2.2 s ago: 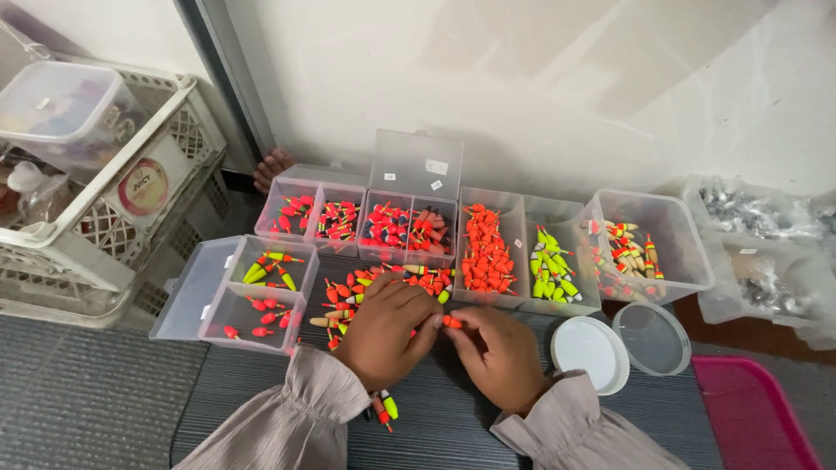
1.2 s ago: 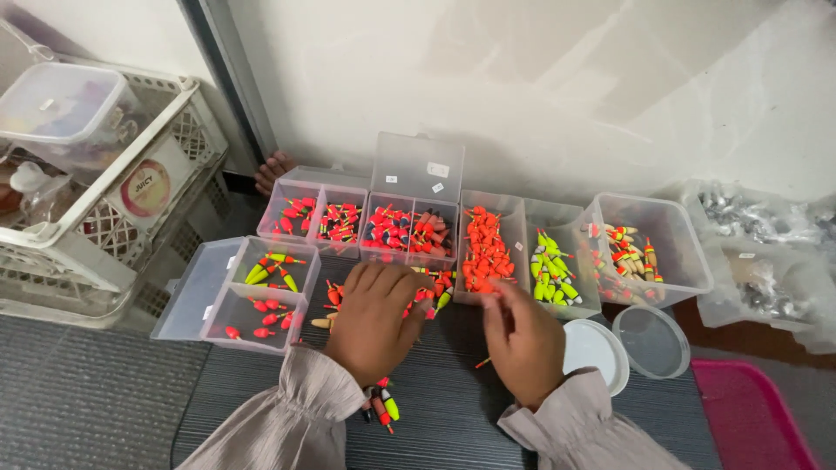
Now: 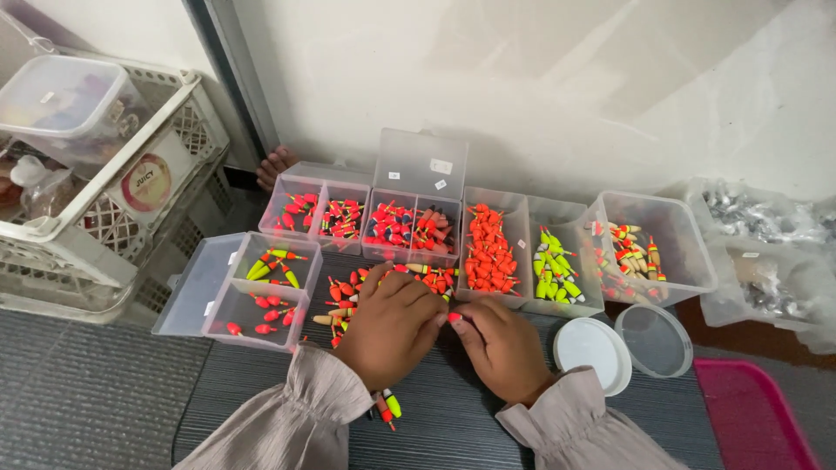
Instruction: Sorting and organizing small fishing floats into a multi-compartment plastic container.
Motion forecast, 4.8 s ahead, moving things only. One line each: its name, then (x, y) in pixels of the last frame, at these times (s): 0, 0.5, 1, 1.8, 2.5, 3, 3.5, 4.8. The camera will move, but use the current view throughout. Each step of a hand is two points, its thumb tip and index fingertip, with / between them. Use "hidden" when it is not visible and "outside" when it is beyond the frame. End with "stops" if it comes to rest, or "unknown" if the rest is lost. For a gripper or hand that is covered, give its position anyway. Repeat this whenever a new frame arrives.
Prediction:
red and black fishing float: (453, 317) (453, 319) (453, 320) (453, 318) (455, 316) (455, 320) (382, 234) hidden
neon yellow fishing float: (445, 296) (445, 296) (445, 296) (445, 296) (445, 296) (445, 296) (445, 296) (469, 347)
left hand: (439, 312)/(439, 314) (440, 314)/(441, 316) (440, 314)/(440, 317) (440, 313)/(438, 316) (440, 313)/(440, 318) (442, 319)/(441, 321) (380, 252)/(380, 233) (446, 340)/(435, 331)
right hand: (453, 324)/(454, 307) (454, 329)/(457, 309) (456, 329)/(457, 318) (456, 326)/(458, 305) (455, 327)/(459, 309) (456, 329)/(456, 320) (453, 320)/(443, 294) (476, 351)/(465, 347)

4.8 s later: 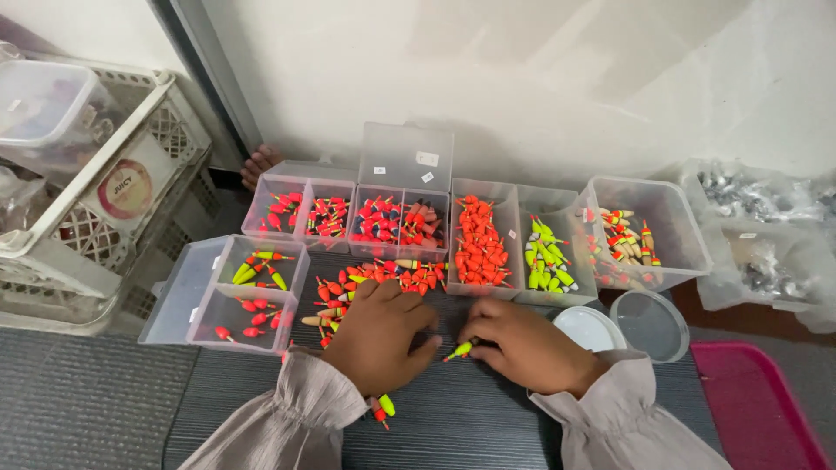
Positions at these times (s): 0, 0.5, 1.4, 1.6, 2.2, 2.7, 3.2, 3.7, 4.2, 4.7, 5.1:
neon yellow fishing float: (461, 350) (454, 324) (454, 318) (455, 321) (453, 321) (454, 320) (453, 320) hidden hidden hidden hidden
red and black fishing float: hidden hidden hidden hidden hidden hidden hidden (404, 320) (431, 335) (442, 333) (446, 322)
left hand: (438, 342)/(427, 333) (433, 325)/(429, 326) (437, 322)/(438, 322) (436, 323)/(438, 323) (437, 319)/(433, 321) (436, 317)/(432, 320) (436, 316)/(433, 319) (405, 324)/(402, 315) (418, 332)/(416, 331) (430, 328)/(418, 334) (428, 320)/(425, 323)
right hand: (471, 351)/(459, 347) (456, 334)/(455, 317) (460, 327)/(464, 315) (462, 328)/(463, 317) (460, 328)/(465, 325) (454, 331)/(461, 313) (455, 327)/(458, 316) (507, 280)/(529, 263) (441, 338)/(442, 316) (433, 341)/(448, 333) (443, 333)/(450, 318)

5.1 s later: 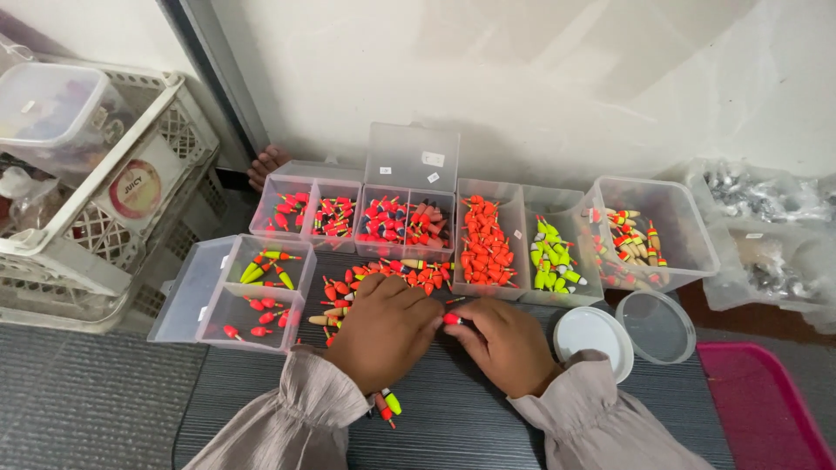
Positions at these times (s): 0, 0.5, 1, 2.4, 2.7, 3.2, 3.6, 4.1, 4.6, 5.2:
red and black fishing float: (452, 319) (453, 319) (453, 318) (454, 317) (455, 316) (453, 314) (371, 237) hidden hidden hidden
red and black fishing float: hidden hidden hidden hidden hidden hidden (400, 301) (401, 307) (436, 323) (439, 318)
left hand: (434, 316)/(431, 320) (436, 317)/(435, 319) (437, 316)/(436, 319) (438, 315)/(437, 316) (438, 316)/(437, 317) (434, 311)/(432, 316) (376, 256)/(379, 238) (398, 311)/(399, 298) (441, 332)/(435, 317) (442, 321)/(433, 320)

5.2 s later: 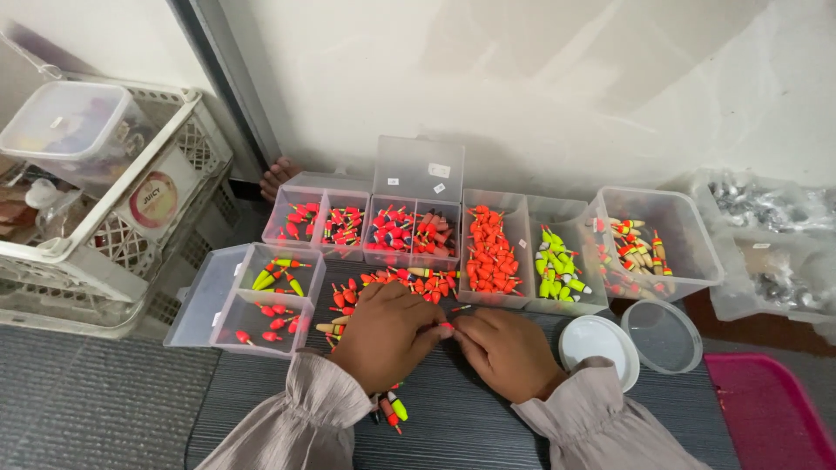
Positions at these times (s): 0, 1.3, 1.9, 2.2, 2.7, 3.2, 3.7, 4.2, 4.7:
red and black fishing float: (445, 326) (448, 325) (446, 317) (451, 308) (461, 311) (421, 293) (389, 219) hidden hidden
left hand: (448, 329)/(439, 328) (452, 331)/(448, 317) (443, 326)/(437, 315) (447, 320)/(439, 311) (455, 321)/(455, 303) (424, 298)/(421, 288) (398, 252)/(392, 219) (438, 307)/(427, 292) (444, 326)/(439, 319)
right hand: (458, 335)/(457, 331) (461, 333)/(458, 328) (460, 325)/(456, 314) (464, 304)/(456, 296) (471, 316)/(461, 298) (470, 321)/(463, 300) (469, 325)/(464, 317) (467, 330)/(467, 323) (461, 329)/(459, 317)

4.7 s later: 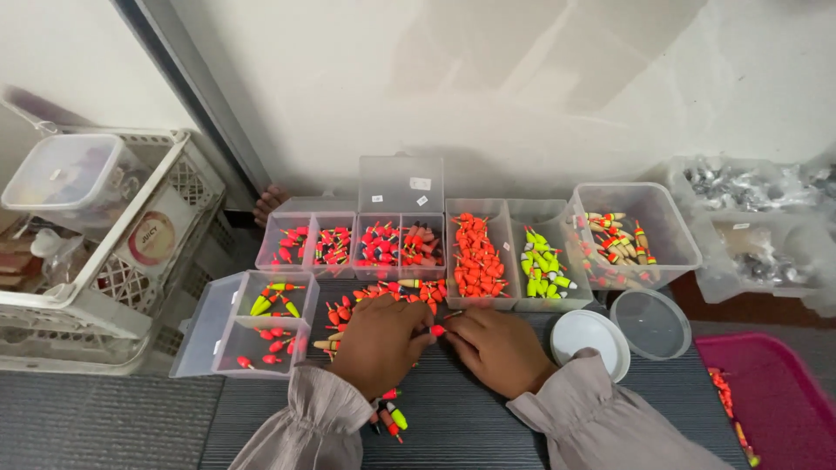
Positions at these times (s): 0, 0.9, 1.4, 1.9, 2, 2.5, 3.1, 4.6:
red and black fishing float: (438, 330) (440, 328) (445, 322) (442, 326) (442, 325) (442, 326) (367, 241) hidden
left hand: (431, 337)/(426, 330) (445, 334)/(441, 320) (444, 328)/(439, 324) (446, 334)/(440, 319) (446, 330)/(441, 317) (443, 331)/(441, 321) (376, 272)/(369, 241) (421, 319)/(417, 329)

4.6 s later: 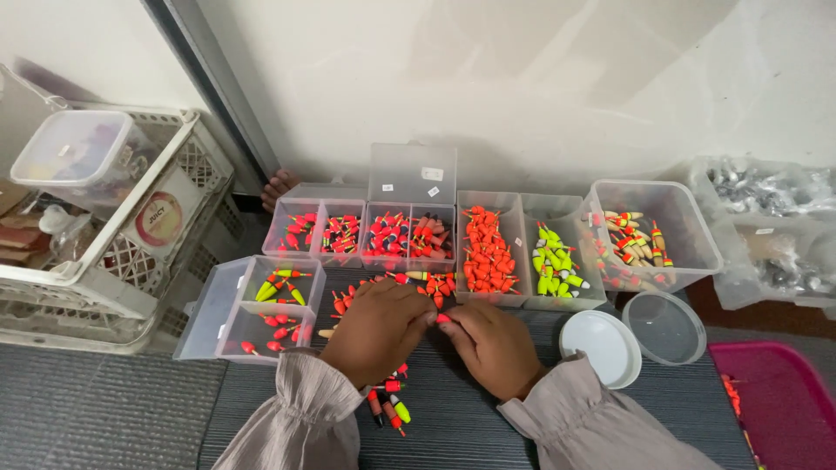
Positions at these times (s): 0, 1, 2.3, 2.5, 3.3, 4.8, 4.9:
red fishing float: (443, 319) (445, 318) (446, 317) (447, 318) (295, 238) hidden hidden
left hand: (430, 314)/(425, 323) (432, 314)/(428, 321) (434, 312)/(428, 319) (435, 315)/(430, 320) (285, 252)/(293, 238) (416, 314)/(416, 326) (420, 314)/(420, 325)

